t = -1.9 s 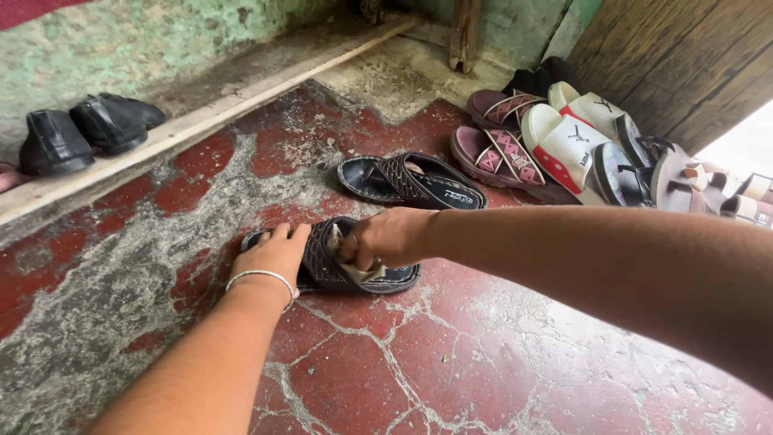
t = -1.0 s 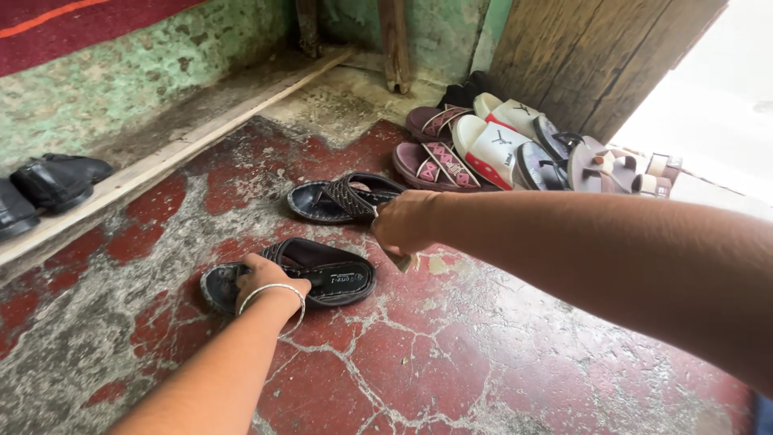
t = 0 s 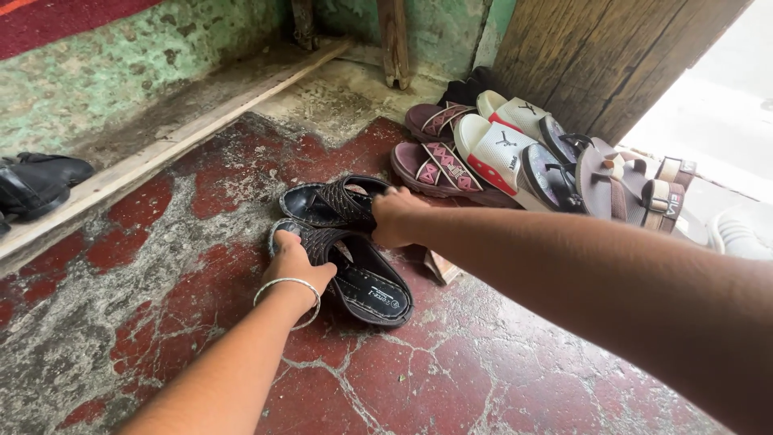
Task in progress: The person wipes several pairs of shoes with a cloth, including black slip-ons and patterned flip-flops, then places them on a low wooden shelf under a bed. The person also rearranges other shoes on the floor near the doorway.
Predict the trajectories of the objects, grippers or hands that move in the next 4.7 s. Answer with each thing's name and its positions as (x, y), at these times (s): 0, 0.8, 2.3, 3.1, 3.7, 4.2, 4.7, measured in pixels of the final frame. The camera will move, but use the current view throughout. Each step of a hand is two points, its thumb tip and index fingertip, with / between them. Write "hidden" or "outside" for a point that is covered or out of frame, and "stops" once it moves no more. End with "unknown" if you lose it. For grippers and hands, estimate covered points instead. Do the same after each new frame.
black sandal with stitched strap: (342, 271) (318, 275) (299, 262) (209, 245) outside outside outside
black sandal with stitched strap: (344, 204) (341, 225) (337, 228) (264, 201) (93, 176) (43, 129) outside
left hand: (331, 268)/(291, 240) (301, 269)/(277, 240) (331, 276)/(316, 266) (228, 223)/(221, 200) (16, 187)/(9, 157) outside outside
right hand: (374, 235)/(377, 204) (332, 265)/(344, 250) (329, 255)/(333, 237) (237, 211)/(246, 211) (5, 171)/(39, 160) outside outside

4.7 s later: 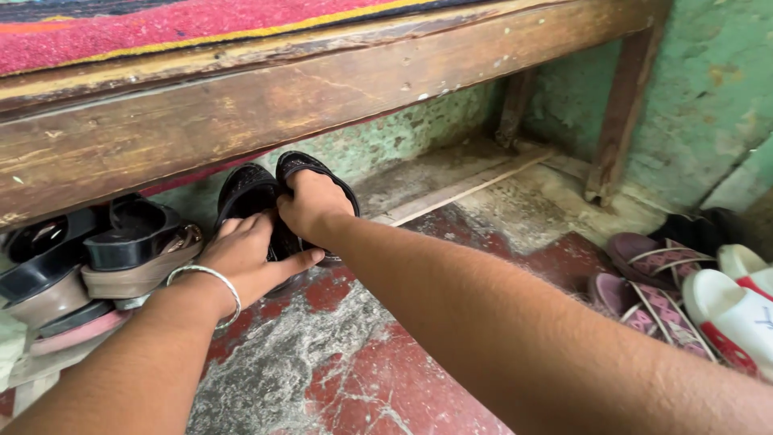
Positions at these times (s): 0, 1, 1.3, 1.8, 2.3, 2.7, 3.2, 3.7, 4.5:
black sandal with stitched strap: (254, 217) (232, 230) (232, 231) (232, 220) (241, 210) (240, 217) (241, 215) (238, 210) (232, 214)
black sandal with stitched strap: (316, 196) (284, 209) (277, 208) (275, 204) (282, 197) (284, 208) (289, 203) (291, 203) (280, 201)
left hand: (319, 256)/(272, 210) (272, 256)/(237, 227) (257, 268)/(241, 224) (255, 246)/(243, 212) (261, 227)/(256, 199) (263, 238)/(252, 214) (269, 240)/(252, 214) (297, 228)/(274, 201) (292, 224)/(263, 214)
right hand: (282, 201)/(288, 192) (238, 210)/(266, 199) (291, 254)/(278, 224) (280, 244)/(270, 202) (283, 222)/(268, 192) (292, 242)/(269, 213) (282, 209)/(273, 204) (311, 184)/(314, 207) (309, 170)/(302, 216)

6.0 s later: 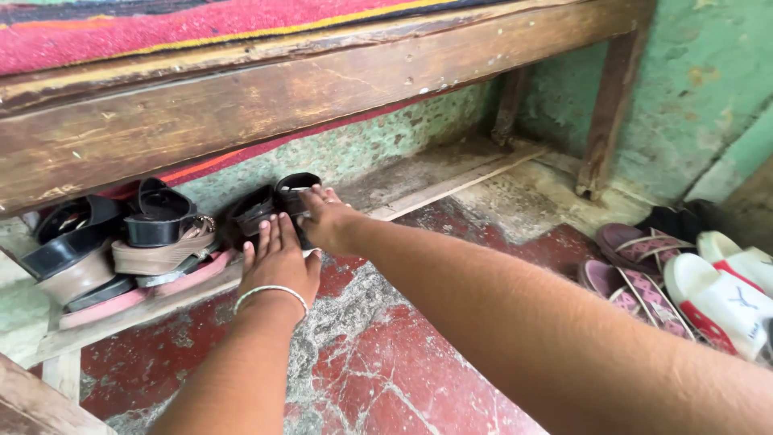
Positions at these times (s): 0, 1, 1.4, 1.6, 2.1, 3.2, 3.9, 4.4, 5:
left hand: (314, 251)/(278, 212) (483, 266)/(469, 214) (557, 308)/(558, 250) (578, 316)/(573, 259) (609, 336)/(605, 286) outside outside outside outside
right hand: (298, 217)/(306, 187) (468, 263)/(464, 223) (543, 289)/(534, 252) (568, 302)/(560, 262) (616, 333)/(595, 297) outside outside outside outside

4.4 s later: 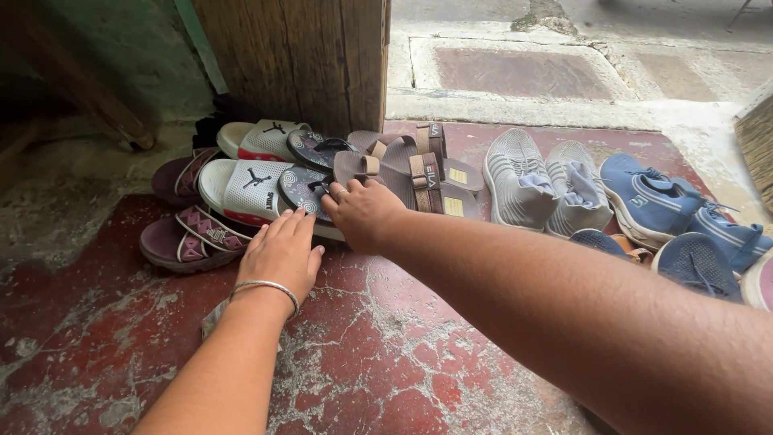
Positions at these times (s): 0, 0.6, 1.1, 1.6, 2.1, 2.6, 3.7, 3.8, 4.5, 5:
dark floral patterned flip-flop: (312, 193) (312, 193) (331, 199) (325, 205) (325, 207) (334, 206) (337, 206) (339, 207) (321, 193) (219, 259)
dark floral patterned flip-flop: (322, 150) (322, 150) (322, 150) (322, 150) (322, 150) (335, 149) (336, 151) (338, 150) (318, 144) (254, 203)
brown FILA strap sandal: (405, 187) (424, 179) (434, 168) (438, 225) stops
brown FILA strap sandal: (414, 155) (412, 150) (416, 149) (417, 151) (426, 182) stops
left hand: (318, 249)/(308, 213) (305, 259)/(288, 219) (296, 265)/(278, 227) (296, 264)/(278, 225) (296, 265)/(274, 230) (304, 263)/(284, 224) (305, 256)/(284, 221) (305, 257)/(284, 219) (302, 247)/(279, 217) (191, 295)/(176, 313)
right hand: (348, 230)/(336, 204) (320, 193)/(344, 164) (336, 169)/(345, 189) (319, 179)/(343, 171) (325, 182)/(325, 177) (350, 187)/(348, 157) (352, 183)/(355, 144) (356, 182)/(351, 142) (329, 161)/(328, 142) (220, 216)/(217, 185)

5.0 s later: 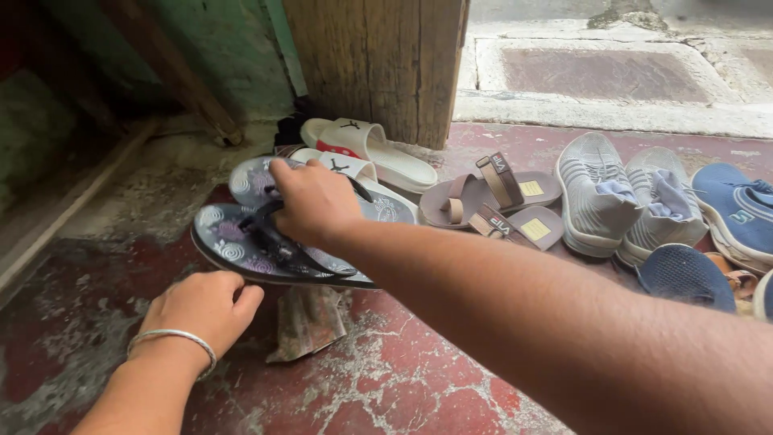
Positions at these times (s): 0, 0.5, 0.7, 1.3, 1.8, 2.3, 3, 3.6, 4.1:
small beige patterned cloth: (307, 321) (307, 321) (307, 321) (307, 321) (307, 321) (275, 350) (158, 328) (164, 326) (175, 305)
dark floral patterned flip-flop: (280, 250) (135, 367) (85, 409) outside outside stops
dark floral patterned flip-flop: (316, 199) (193, 292) (160, 321) (146, 402) (146, 395) (128, 378) (163, 389) (225, 391) (215, 376)
left hand: (252, 281)/(238, 296) (144, 432)/outside (115, 424)/outside (80, 428)/(43, 416) (176, 375)/(147, 353) (248, 350)/(232, 310) (161, 404)/(133, 355) (198, 375)/(195, 359) (242, 401)/(208, 368)
right hand: (284, 210)/(285, 180) (166, 294)/(166, 274) (136, 326)/(138, 302) (76, 391)/(109, 371) (202, 346)/(160, 337) (305, 335)/(267, 313) (199, 321)/(218, 276) (216, 314)/(213, 271) (228, 283)/(212, 280)

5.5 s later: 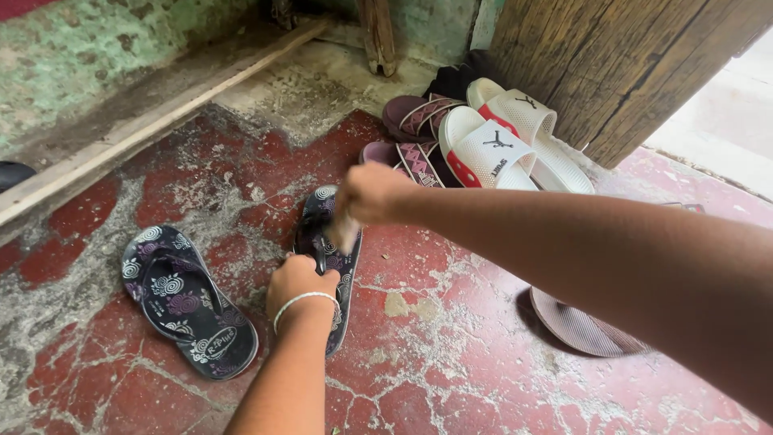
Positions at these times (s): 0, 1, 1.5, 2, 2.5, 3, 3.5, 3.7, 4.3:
small beige patterned cloth: (343, 227) (332, 186) (310, 163) (296, 162) (286, 228) (313, 196) (294, 192) (326, 217) (334, 295)
left hand: (336, 274)/(318, 276) (353, 299)/(300, 252) (352, 299)/(300, 255) (353, 302)/(300, 259) (353, 297)/(295, 273) (361, 299)/(300, 274) (330, 275)/(279, 242) (317, 301)/(293, 233) (301, 277)/(300, 224)
right hand: (360, 219)/(345, 234) (344, 166)/(327, 162) (318, 171)/(308, 162) (320, 174)/(300, 173) (321, 234)/(311, 237) (331, 220)/(302, 207) (300, 200)/(313, 198) (343, 258)/(312, 246) (341, 289)/(322, 284)

